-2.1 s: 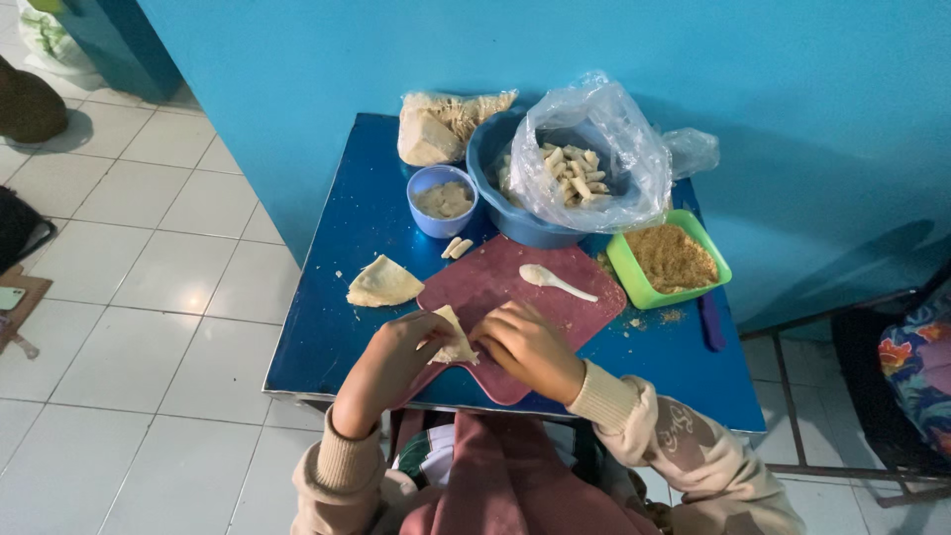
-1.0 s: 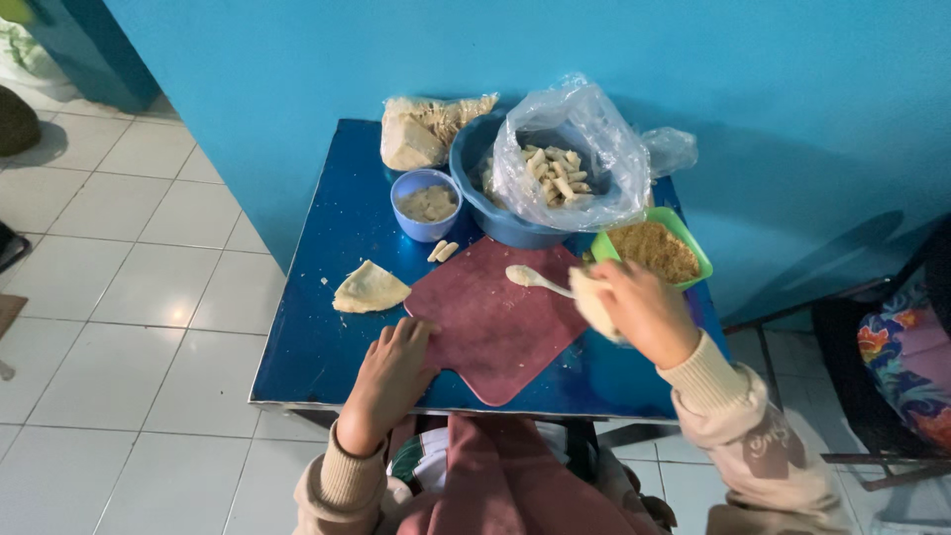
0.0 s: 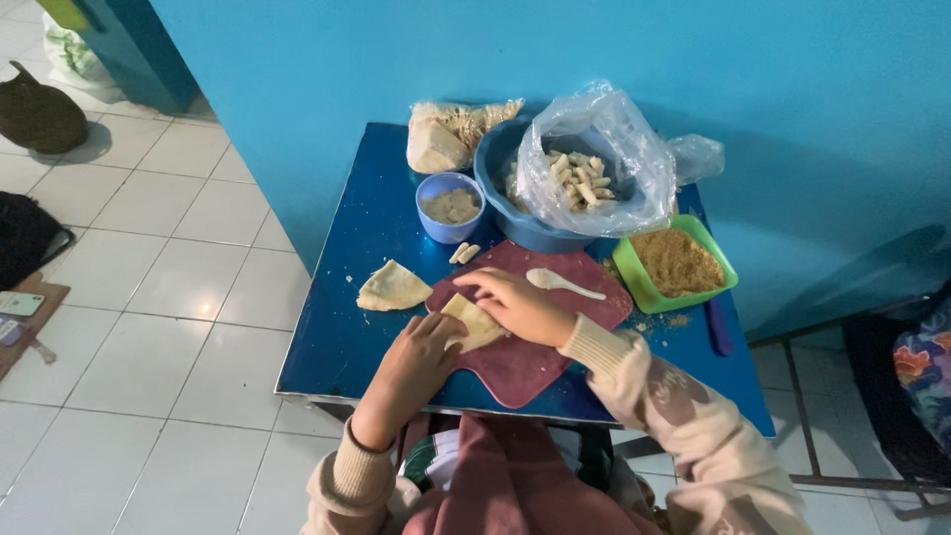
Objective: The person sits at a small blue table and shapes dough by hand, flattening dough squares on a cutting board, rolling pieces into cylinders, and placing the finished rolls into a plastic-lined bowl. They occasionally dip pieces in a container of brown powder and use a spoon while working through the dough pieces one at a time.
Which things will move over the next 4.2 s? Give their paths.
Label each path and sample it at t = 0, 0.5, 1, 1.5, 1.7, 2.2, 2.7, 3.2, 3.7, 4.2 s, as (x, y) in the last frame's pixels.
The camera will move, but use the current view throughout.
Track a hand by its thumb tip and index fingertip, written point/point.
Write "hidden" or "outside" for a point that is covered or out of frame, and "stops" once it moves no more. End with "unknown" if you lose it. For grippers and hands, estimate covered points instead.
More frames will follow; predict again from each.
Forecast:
stack of triangular dough wrappers: (471, 322) (471, 325) (467, 328) (456, 331) (446, 331) stops
white plastic spoon: (562, 284) (562, 284) (562, 284) (562, 284) (562, 284) (554, 285) (568, 316) (567, 311) (566, 303) (559, 325)
thin dough wrapper: hidden hidden hidden (447, 322) (406, 292) (551, 348) (545, 346) stops
left hand: (459, 346)/(465, 334) (473, 339)/(468, 321) (465, 343)/(461, 330) (442, 311)/(441, 308) (386, 279)/(385, 277) (545, 342)/(539, 334) (514, 364)/(524, 338) stops
right hand: (481, 304)/(460, 283) (502, 333)/(481, 311) (501, 339)/(483, 316) (500, 350)/(467, 326) (496, 348)/(464, 327) (559, 297)/(557, 263) (585, 326)/(559, 318) (581, 334)/(550, 319) (582, 328)/(550, 309) (580, 335)/(556, 323)

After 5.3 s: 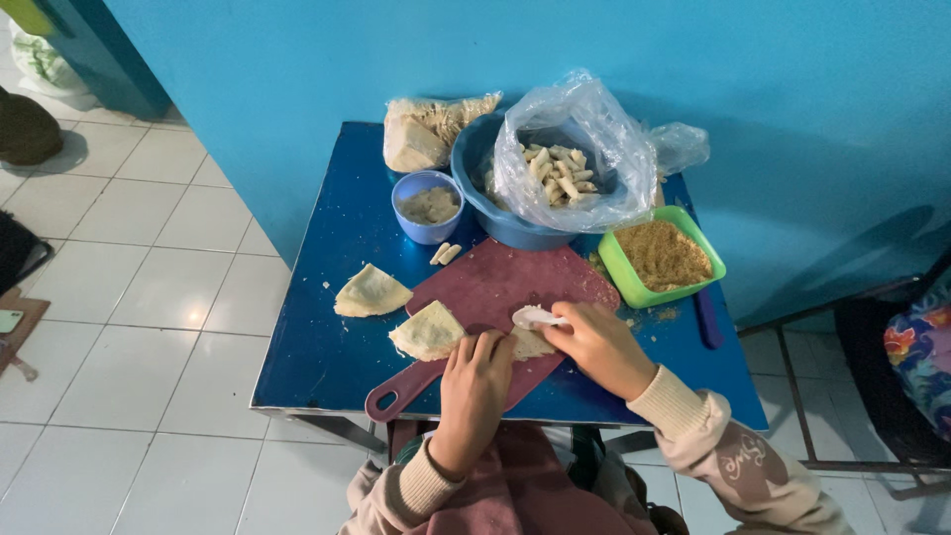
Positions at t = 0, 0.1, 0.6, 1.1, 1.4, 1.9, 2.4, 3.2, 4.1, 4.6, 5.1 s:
white plastic spoon: (547, 318) (548, 313) (553, 277) stops
left hand: (508, 360)/(511, 337) (507, 359)/(512, 339) (502, 362)/(509, 330) (499, 348)/(494, 343) (504, 348)/(495, 345) (510, 343)/(502, 330) (513, 354)/(502, 330) (520, 351)/(501, 328) (529, 353)/(501, 321) (530, 347)/(503, 326) (517, 347)/(501, 321)
right hand: (554, 337)/(541, 323) (555, 334)/(546, 322) (569, 321)/(558, 306) (651, 286)/(654, 277) (646, 282)/(647, 277) (646, 264)/(649, 266) (595, 287)/(600, 290) (529, 347)/(530, 335) (538, 338)/(534, 331) (531, 338)/(530, 328) (548, 330)/(551, 322)

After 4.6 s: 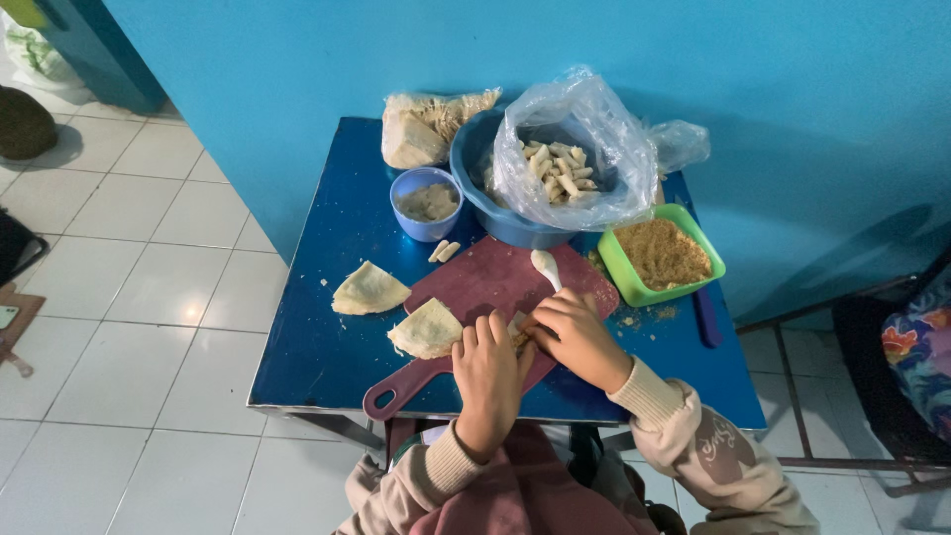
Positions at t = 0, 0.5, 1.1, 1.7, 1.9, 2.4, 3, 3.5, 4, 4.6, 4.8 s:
left hand: (528, 345)/(502, 324) (515, 345)/(499, 319) (520, 338)/(510, 318) (522, 346)/(518, 336) (523, 345)/(516, 330) (523, 347)/(517, 337) (517, 338)/(511, 336) (521, 341)/(514, 341) (520, 342)/(518, 314) (514, 352)/(521, 330) (508, 354)/(516, 323)
right hand: (530, 336)/(529, 326) (547, 327)/(550, 320) (547, 338)/(555, 328) (539, 333)/(545, 320) (538, 334)/(539, 323) (538, 346)/(532, 331) (532, 356)/(531, 337) (532, 345)/(532, 336) (533, 354)/(529, 338) (538, 347)/(532, 329) (539, 352)/(530, 327)

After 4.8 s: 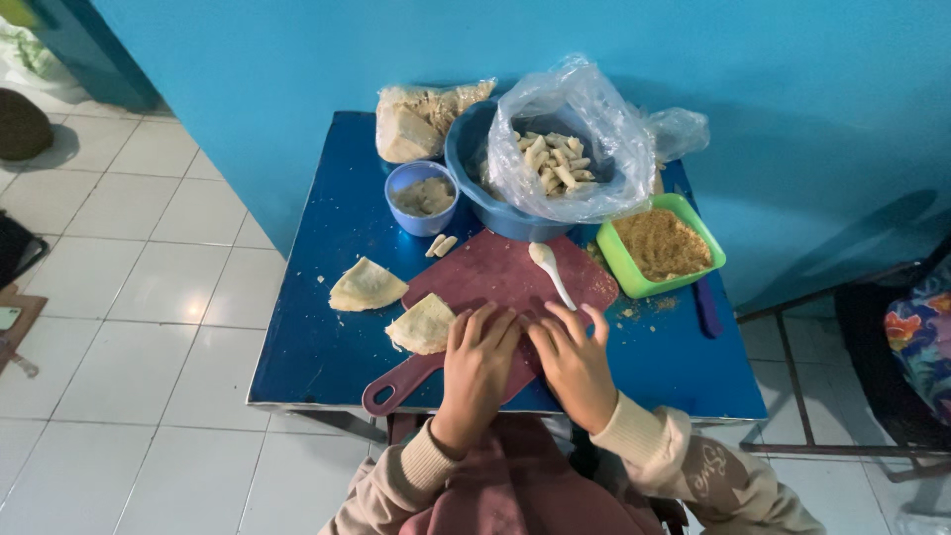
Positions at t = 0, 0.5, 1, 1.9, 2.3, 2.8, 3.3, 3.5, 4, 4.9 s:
white plastic spoon: (551, 270) (551, 270) (551, 270) (551, 270) (551, 265) (551, 285) (555, 302) (555, 295) (557, 285) (550, 273)
thin dough wrapper: (523, 323) (517, 313) (486, 242) stops
thin dough wrapper: hidden hidden hidden (399, 290) (501, 296) (530, 326) stops
left hand: (508, 347)/(516, 316) (464, 329)/(466, 294) (460, 340)/(454, 312) (395, 282)/(393, 279) (504, 296)/(502, 292) (514, 351)/(516, 332) (510, 353)/(518, 331) (511, 352)/(518, 333) (513, 351)/(518, 332) (504, 339)/(495, 333)
right hand: (539, 344)/(530, 320) (530, 328)/(523, 299) (490, 300)/(489, 288) (483, 339)/(456, 322) (548, 281)/(557, 259) (576, 297)/(553, 284) (562, 313)/(544, 307) (566, 308)/(546, 301) (569, 306)/(558, 293) (649, 222)/(640, 213)

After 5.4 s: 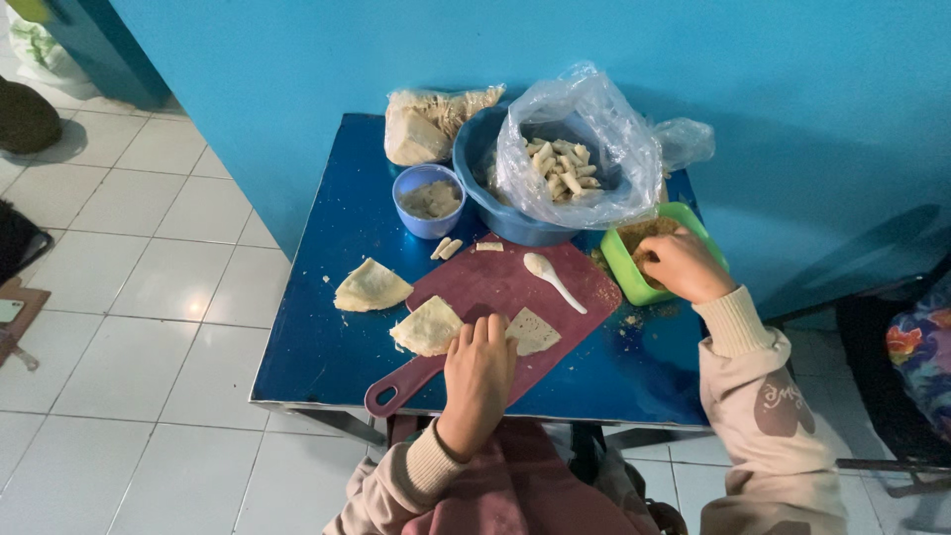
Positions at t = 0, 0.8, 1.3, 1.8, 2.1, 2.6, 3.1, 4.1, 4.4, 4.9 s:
left hand: (513, 341)/(502, 328) (515, 342)/(507, 323) (519, 346)/(506, 321) (527, 350)/(504, 323) (529, 346)/(504, 326) (526, 341)/(502, 325) (517, 338)/(511, 318) (526, 342)/(521, 325) (528, 343)/(526, 334) (524, 348)/(528, 321)
right hand: (638, 261)/(633, 251) (651, 253)/(654, 255) (526, 331)/(526, 324) (534, 342)/(533, 326) (534, 340)/(529, 330) (536, 340)/(533, 330) (553, 333)/(557, 323) (540, 336)/(539, 321) (539, 335)/(537, 324) (538, 347)/(537, 331)

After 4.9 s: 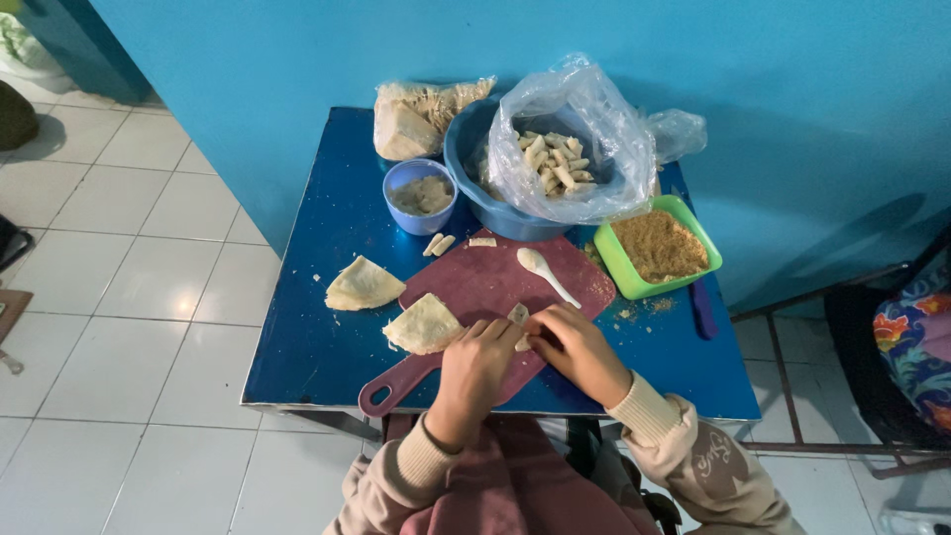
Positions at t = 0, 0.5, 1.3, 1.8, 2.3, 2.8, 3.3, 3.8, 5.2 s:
thin dough wrapper: (522, 328) (522, 322) (522, 315) (523, 316) (524, 320) (518, 310) (511, 302) (507, 306) (449, 271)
left hand: (519, 343)/(522, 316) (514, 338)/(515, 331) (518, 329)/(515, 319) (518, 329)/(514, 321) (512, 332)/(523, 291) (507, 328)/(513, 307) (498, 323)/(500, 285) (448, 332)/(452, 314) (527, 333)/(529, 318)
right hand: (532, 341)/(531, 326) (528, 348)/(532, 327) (537, 336)/(529, 321) (532, 337)/(530, 318) (529, 330)/(526, 311) (534, 325)/(529, 309) (531, 320)/(522, 293) (517, 316)/(510, 303) (555, 284)/(559, 258)

